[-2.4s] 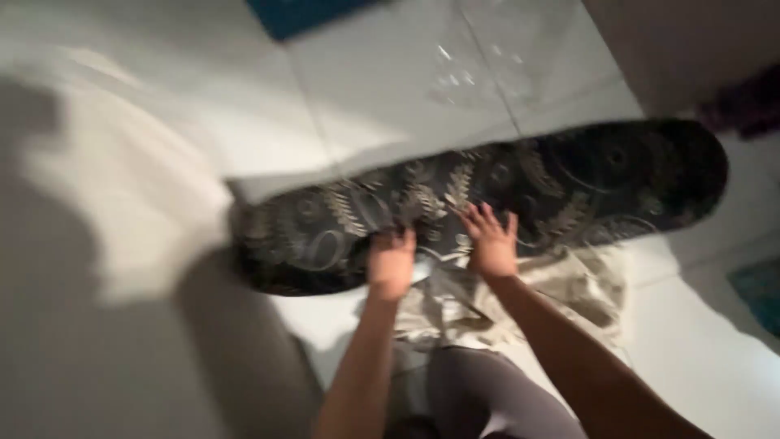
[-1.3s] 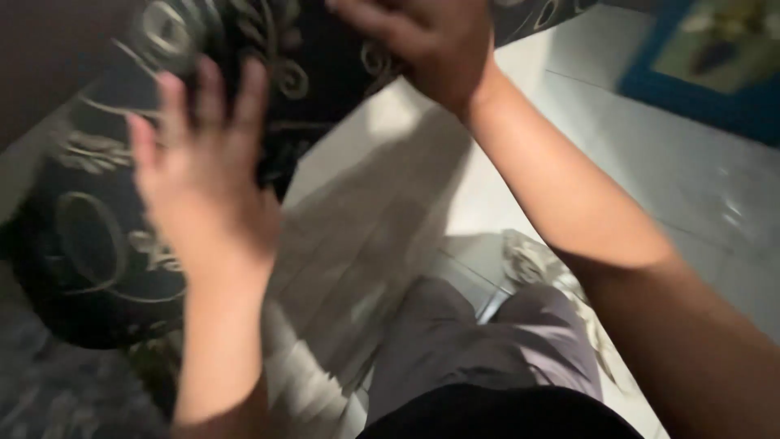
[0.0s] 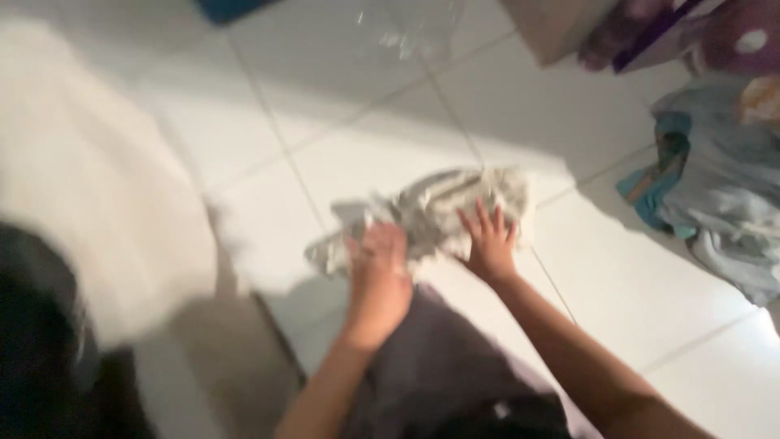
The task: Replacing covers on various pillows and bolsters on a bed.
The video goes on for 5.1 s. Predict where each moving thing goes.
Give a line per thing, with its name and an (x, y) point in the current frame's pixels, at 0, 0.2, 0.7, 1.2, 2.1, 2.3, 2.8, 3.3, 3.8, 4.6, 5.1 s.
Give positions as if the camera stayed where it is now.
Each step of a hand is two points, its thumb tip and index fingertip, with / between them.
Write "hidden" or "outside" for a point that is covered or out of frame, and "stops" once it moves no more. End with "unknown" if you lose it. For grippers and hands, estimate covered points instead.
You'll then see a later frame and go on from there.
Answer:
white floral bolster cover: (433, 219) (461, 231) (450, 228) (345, 264) outside outside outside outside outside outside outside
left hand: (399, 272)/(393, 229) (436, 259)/(442, 228) (424, 253)/(426, 244) (330, 314)/(312, 296) outside outside outside outside outside outside outside
right hand: (448, 250)/(458, 206) (458, 287)/(469, 235) (444, 270)/(457, 232) (391, 254)/(369, 231) outside outside outside/(6, 183) (10, 216)/outside outside (76, 297)/(57, 291) outside

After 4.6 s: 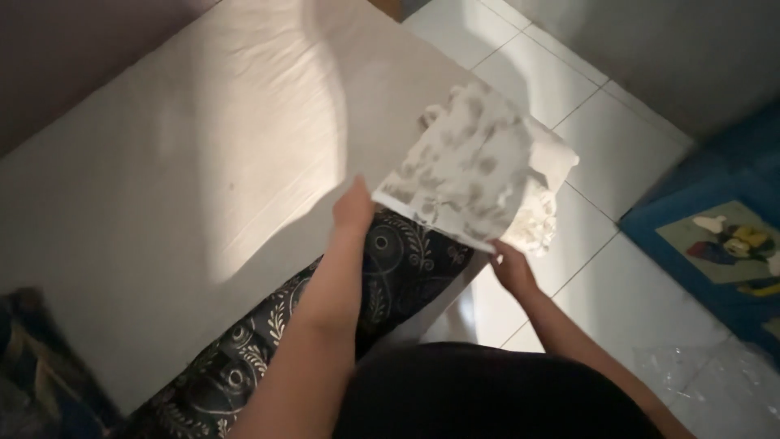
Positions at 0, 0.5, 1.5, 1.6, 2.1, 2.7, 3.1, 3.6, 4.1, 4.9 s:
white floral bolster cover: (475, 171) (465, 150) (460, 149) (464, 153) (464, 170) (435, 207) (448, 208) (437, 207) (428, 208) (417, 229)
left hand: (375, 184)/(367, 173) (402, 130)/(411, 127) (408, 241)/(386, 224) (420, 241)/(395, 207) (421, 232)/(405, 215) (320, 213)/(318, 214) (351, 254)/(358, 231) (326, 243)/(325, 245) (310, 295)/(317, 295) (332, 288)/(339, 275)
right hand: (493, 247)/(493, 233) (508, 222)/(507, 215) (490, 192)/(488, 182) (478, 205)/(478, 194) (490, 247)/(490, 233) (394, 320)/(392, 307) (387, 301)/(393, 293) (405, 302)/(411, 297) (409, 327)/(415, 320) (399, 335)/(408, 324)

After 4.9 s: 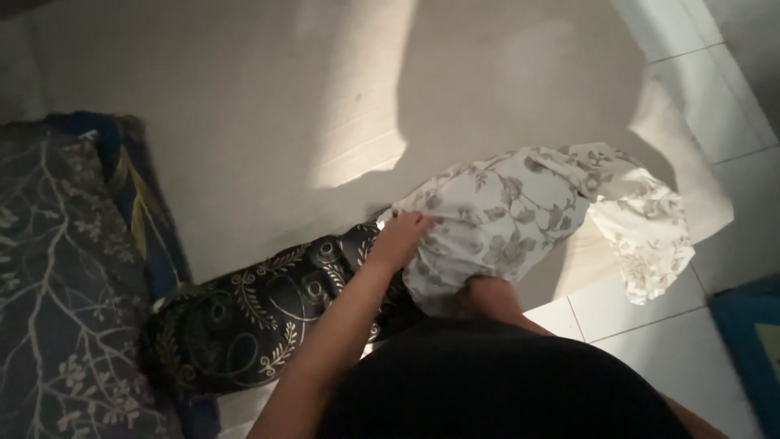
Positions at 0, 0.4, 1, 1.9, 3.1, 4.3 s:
black bolster with gold leaf pattern: (329, 287) (329, 287) (329, 287) (366, 284) (407, 263) (363, 329)
white floral bolster cover: (524, 207) (495, 227) (511, 214) (514, 205) (441, 95) (416, 139)
left hand: (418, 232)/(428, 222) (339, 251)/(337, 254) (389, 238)/(392, 233) (373, 227)/(378, 202) (352, 228)/(351, 212) (313, 265)/(310, 261)
right hand: (459, 301)/(470, 294) (399, 333)/(397, 331) (444, 306)/(448, 301) (438, 278)/(440, 251) (457, 186)/(465, 172) (433, 258)/(425, 252)

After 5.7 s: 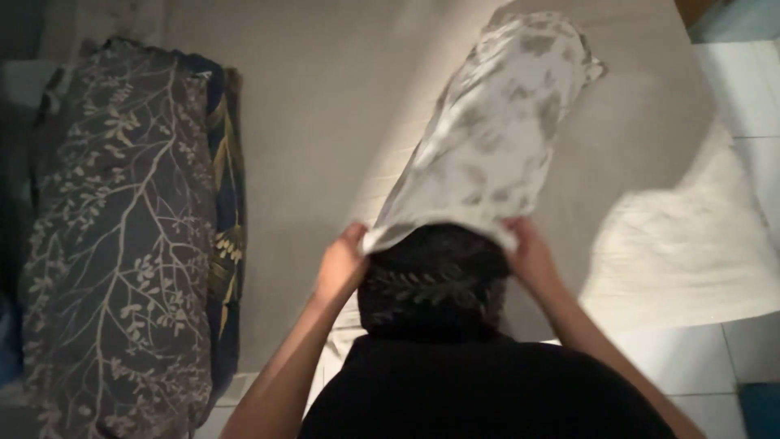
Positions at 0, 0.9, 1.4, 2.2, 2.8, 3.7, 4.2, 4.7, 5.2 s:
black bolster with gold leaf pattern: (441, 262) (421, 257) (421, 313) (445, 246) (465, 187) (425, 193) (426, 179) (418, 197) (439, 281)
white floral bolster cover: (494, 128) (479, 157) (483, 164) (466, 164) (465, 187) (420, 197) (415, 185) (407, 208) (415, 284)
left hand: (372, 243)/(369, 226) (366, 267)/(372, 250) (376, 310)/(373, 290) (332, 239)/(323, 240) (320, 329)/(329, 324) (282, 330)/(232, 316) (357, 263)/(358, 259) (325, 314)/(331, 303) (274, 313)/(267, 299)
right hand: (507, 240)/(512, 219) (462, 271)/(463, 251) (479, 299)/(477, 280) (414, 318)/(408, 291) (409, 345)/(391, 335) (479, 215)/(481, 204) (486, 200)/(498, 189) (484, 171)/(486, 176) (523, 233)/(533, 225)

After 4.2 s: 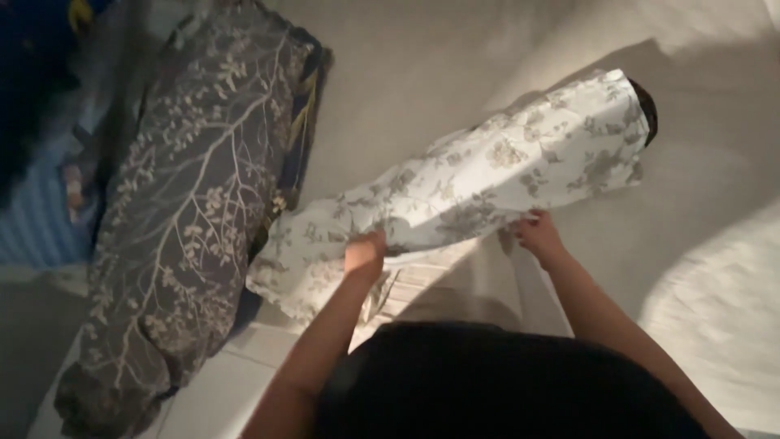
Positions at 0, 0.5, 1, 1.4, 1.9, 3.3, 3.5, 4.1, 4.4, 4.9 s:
black bolster with gold leaf pattern: (463, 185) (453, 197) (454, 273) (458, 258) (464, 294) (493, 321) hidden hidden hidden hidden
white floral bolster cover: (451, 189) (440, 205) (430, 273) (440, 259) (464, 294) (503, 318) (527, 320) (569, 336) (563, 306) (479, 292)
left hand: (378, 246)/(379, 243) (340, 278)/(348, 269) (295, 263)/(293, 249) (324, 277)/(300, 257) (533, 269)/(547, 248) (580, 245)/(591, 251) (643, 231)/(647, 234) (631, 291)/(646, 270) (530, 245)/(525, 221) (344, 294)/(349, 274)
right hand: (515, 221)/(529, 214) (520, 192)/(521, 198) (544, 253)/(556, 249) (622, 264)/(660, 264) (613, 291)/(629, 289) (631, 360)/(633, 341) (667, 377)/(663, 357) (665, 311)/(677, 297) (678, 288)/(700, 270) (538, 319)/(540, 293)

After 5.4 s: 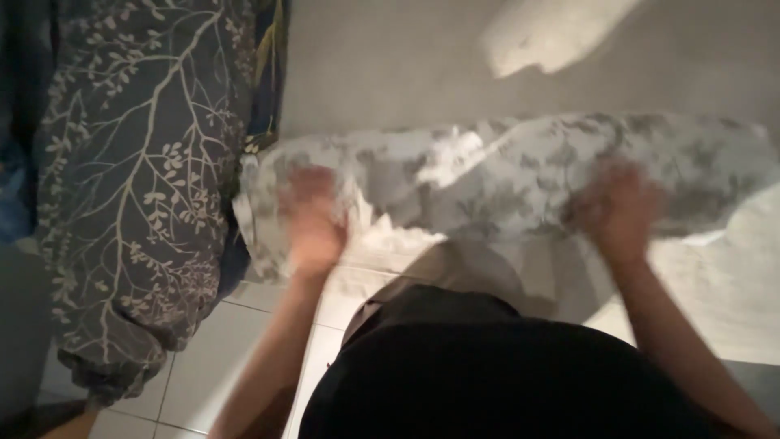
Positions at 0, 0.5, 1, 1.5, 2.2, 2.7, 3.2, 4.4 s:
white floral bolster cover: (487, 183) (480, 185) (477, 182) (481, 194) (484, 218) (465, 220) (468, 212) outside
left hand: (336, 203)/(316, 175) (277, 218)/(243, 211) (214, 168)/(209, 160) (273, 170)/(231, 174) (220, 189)/(212, 187) (293, 185)/(284, 174) (370, 214)/(358, 189) outside
right hand: (598, 194)/(613, 175) (668, 227)/(711, 223) (771, 208)/(774, 210) (710, 178)/(733, 191) (749, 199)/(746, 206) (618, 178)/(624, 164) (540, 194)/(556, 170) outside

